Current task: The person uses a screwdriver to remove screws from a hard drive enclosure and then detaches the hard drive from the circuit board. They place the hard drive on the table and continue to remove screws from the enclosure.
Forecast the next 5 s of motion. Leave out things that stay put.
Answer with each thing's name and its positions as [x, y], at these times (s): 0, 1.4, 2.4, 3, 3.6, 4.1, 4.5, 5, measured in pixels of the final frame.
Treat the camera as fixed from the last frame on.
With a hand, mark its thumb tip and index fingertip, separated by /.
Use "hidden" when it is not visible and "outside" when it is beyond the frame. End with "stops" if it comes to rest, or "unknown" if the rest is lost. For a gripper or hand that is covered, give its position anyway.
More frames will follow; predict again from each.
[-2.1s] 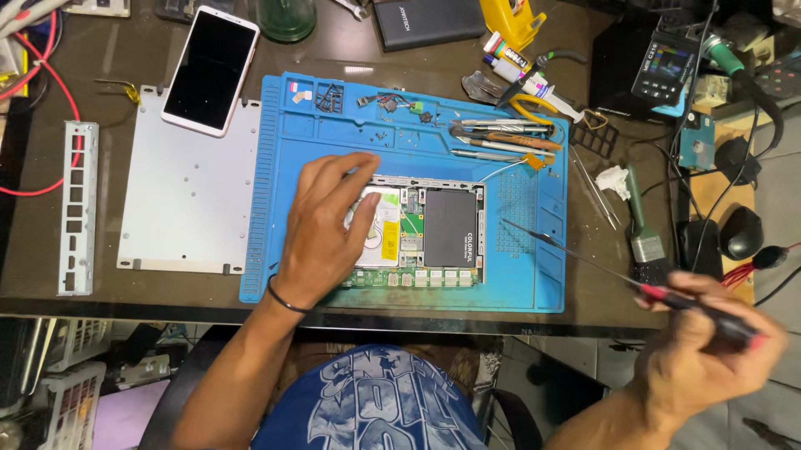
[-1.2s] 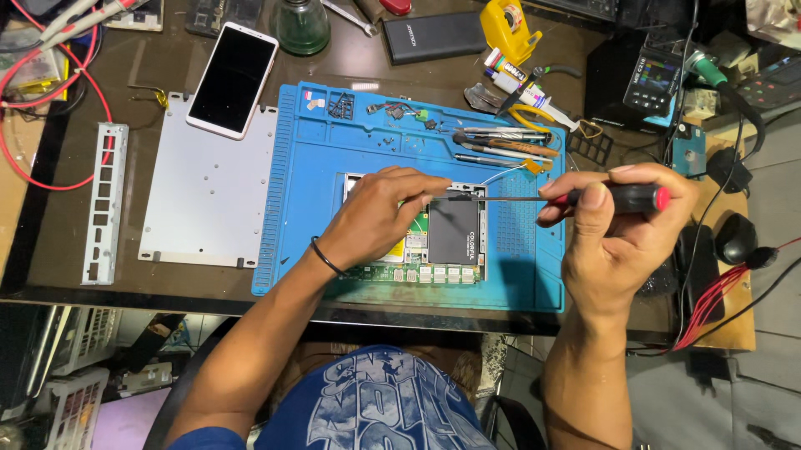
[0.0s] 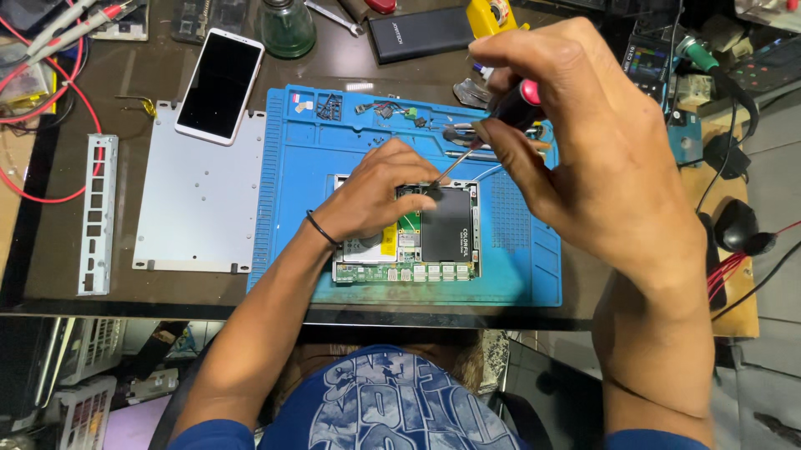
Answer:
black and red screwdriver: [486, 135] [467, 121] [536, 157] [510, 214] [502, 269] [486, 224] [477, 230] [484, 250]
left hand: [438, 208]/[445, 185] [431, 196]/[435, 190] [423, 208]/[416, 199] [327, 160]/[324, 162] [324, 174]/[331, 174] [423, 250]/[442, 221] [454, 261]/[448, 254] [468, 262]/[458, 258]
right hand: [482, 111]/[483, 49] [495, 109]/[552, 42] [556, 158]/[582, 108] [530, 220]/[539, 175] [514, 273]/[588, 266] [499, 216]/[524, 183] [482, 238]/[521, 192] [493, 279]/[544, 189]

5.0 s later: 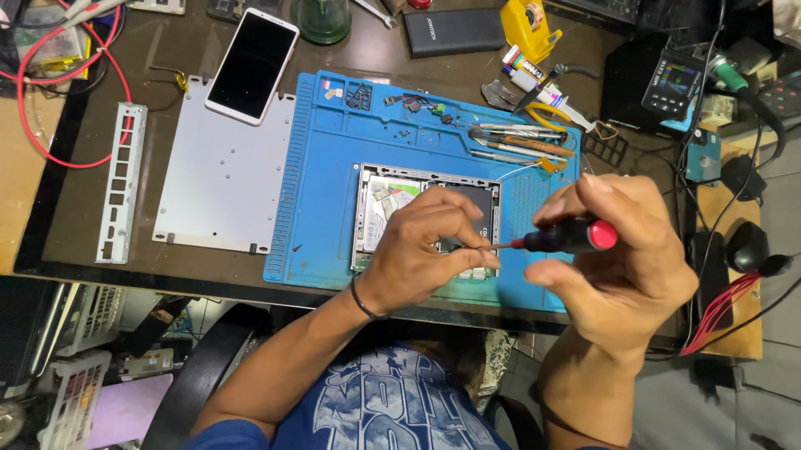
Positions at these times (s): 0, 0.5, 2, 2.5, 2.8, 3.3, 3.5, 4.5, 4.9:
black and red screwdriver: [526, 243] [524, 238] [543, 233] [653, 257] [641, 250] [646, 252] [640, 255] [623, 272] [607, 254]
left hand: [496, 257]/[487, 252] [504, 260]/[482, 253] [442, 259]/[436, 252] [441, 250]/[429, 247] [374, 174]/[368, 171] [353, 169]/[350, 166] [351, 173]/[351, 168] [558, 264]/[571, 265] [555, 265]/[566, 264]
right hand: [532, 272]/[593, 185] [531, 244]/[588, 168] [539, 234]/[610, 198] [695, 245]/[778, 209] [680, 236]/[746, 206] [688, 241]/[750, 215] [673, 241]/[758, 229] [637, 275]/[719, 282] [643, 281]/[703, 213]

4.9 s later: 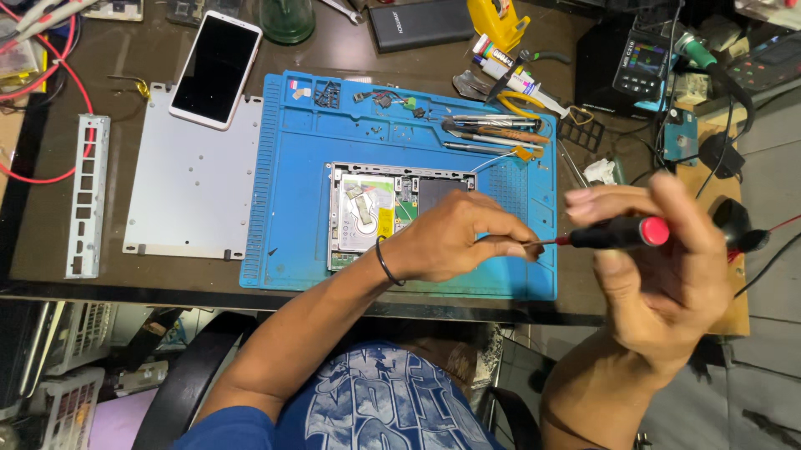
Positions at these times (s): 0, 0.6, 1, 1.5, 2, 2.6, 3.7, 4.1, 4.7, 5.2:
black and red screwdriver: [568, 239] [559, 221] [571, 224] [600, 254] [600, 247] [629, 193] [622, 204] [594, 193] [595, 177] [536, 145]
left hand: [526, 253]/[538, 251] [522, 246]/[542, 245] [537, 256]/[530, 240] [505, 278]/[508, 233] [465, 252]/[460, 253] [332, 175]/[333, 173] [318, 171]/[315, 178] [316, 171]/[313, 181] [321, 112]/[320, 117] [317, 126]/[326, 120]
right hand: [604, 263]/[657, 190] [581, 224]/[630, 190] [588, 223]/[648, 180] [591, 232]/[684, 209] [622, 237]/[715, 204] [670, 178]/[753, 162] [666, 197]/[718, 209] [629, 180]/[706, 168] [630, 158]/[725, 146] [547, 148]/[585, 55]

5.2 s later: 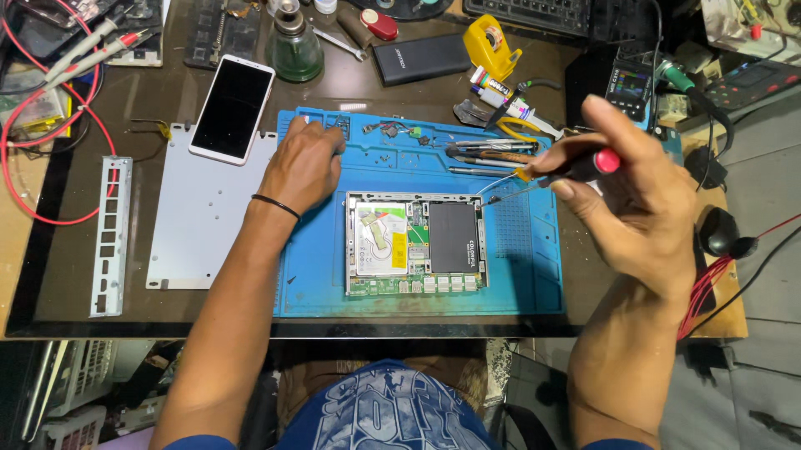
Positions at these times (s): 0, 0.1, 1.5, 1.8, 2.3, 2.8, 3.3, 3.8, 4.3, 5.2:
black and red screwdriver: [551, 177] [565, 164] [579, 154] [598, 156] [635, 181] [529, 216] [498, 241] [496, 242] [496, 279] [496, 273]
left hand: [329, 157]/[337, 152] [338, 158]/[343, 140] [542, 192]/[531, 179] [483, 219]/[491, 186] [424, 183]/[418, 175] [338, 163]/[342, 157] [448, 294]/[434, 209] [451, 302]/[434, 208] [444, 276]/[435, 270] [449, 273]/[442, 275]
right hand: [560, 179]/[591, 102] [577, 165]/[609, 128] [553, 149]/[601, 114] [590, 152]/[635, 118] [628, 172]/[683, 159] [517, 226]/[523, 199] [469, 287]/[474, 206] [472, 290]/[473, 211] [478, 286]/[470, 275] [467, 275]/[471, 273]

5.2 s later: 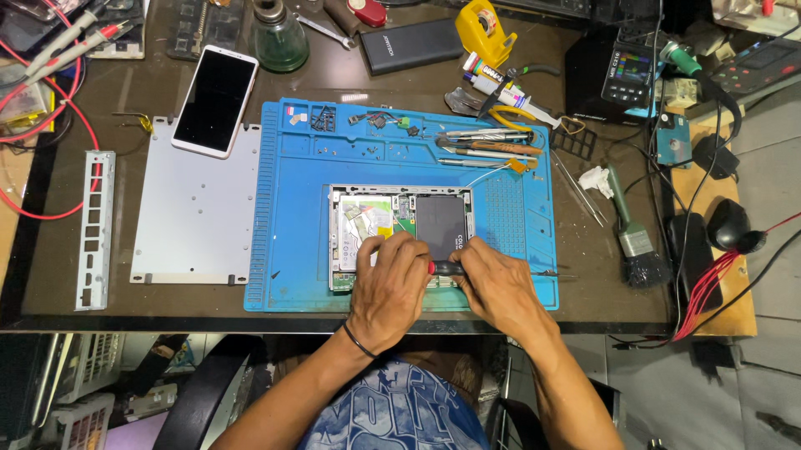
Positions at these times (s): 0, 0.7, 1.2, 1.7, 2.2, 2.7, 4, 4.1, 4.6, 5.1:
black and red screwdriver: [482, 269] [479, 277] [477, 289] [582, 280] [508, 199] [428, 179] [408, 177] [402, 177] [376, 160] [327, 153]
black Colorful SSD drive: [441, 229] [442, 236] [437, 235] [203, 201] [196, 207] [193, 206] [181, 209] stops
left hand: [433, 269]/[426, 271] [436, 277]/[430, 275] [427, 289]/[432, 280] [204, 231]/[199, 226] [189, 238]/[193, 234] [181, 245]/[191, 242] [344, 192]/[356, 188] [343, 190]/[355, 187] [339, 196]/[348, 187] [346, 207]/[332, 188]
right hand: [452, 270]/[457, 269] [454, 280]/[458, 275] [470, 289]/[460, 281] [543, 277]/[577, 253] [526, 183]/[617, 145] [437, 170]/[498, 131] [414, 167]/[468, 131] [408, 168]/[463, 130] [376, 156]/[414, 76] [295, 145]/[304, 55]

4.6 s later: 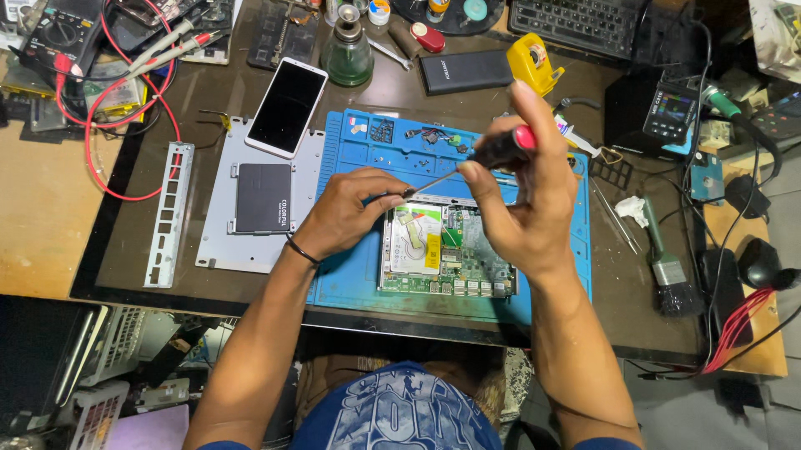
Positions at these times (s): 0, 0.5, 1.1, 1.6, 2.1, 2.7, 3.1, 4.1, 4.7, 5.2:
black and red screwdriver: [471, 164] [436, 153] [418, 134] [413, 138] [427, 139] [435, 165] [507, 169] [580, 209] [560, 200] [518, 172]
left hand: [402, 200]/[410, 192] [408, 211]/[396, 192] [428, 181]/[399, 169] [408, 186]/[408, 110] [436, 184]/[415, 168] [437, 194]/[407, 180] [388, 218]/[390, 183] [384, 172]/[390, 152] [405, 185]/[409, 182] [406, 188]/[410, 184]
right hand: [467, 161]/[520, 94] [409, 144]/[433, 69] [406, 140]/[436, 125] [401, 150]/[397, 128] [404, 151]/[408, 139] [405, 164]/[416, 151] [480, 167]/[494, 152] [556, 188]/[710, 177] [533, 191]/[631, 163] [524, 172]/[523, 120]

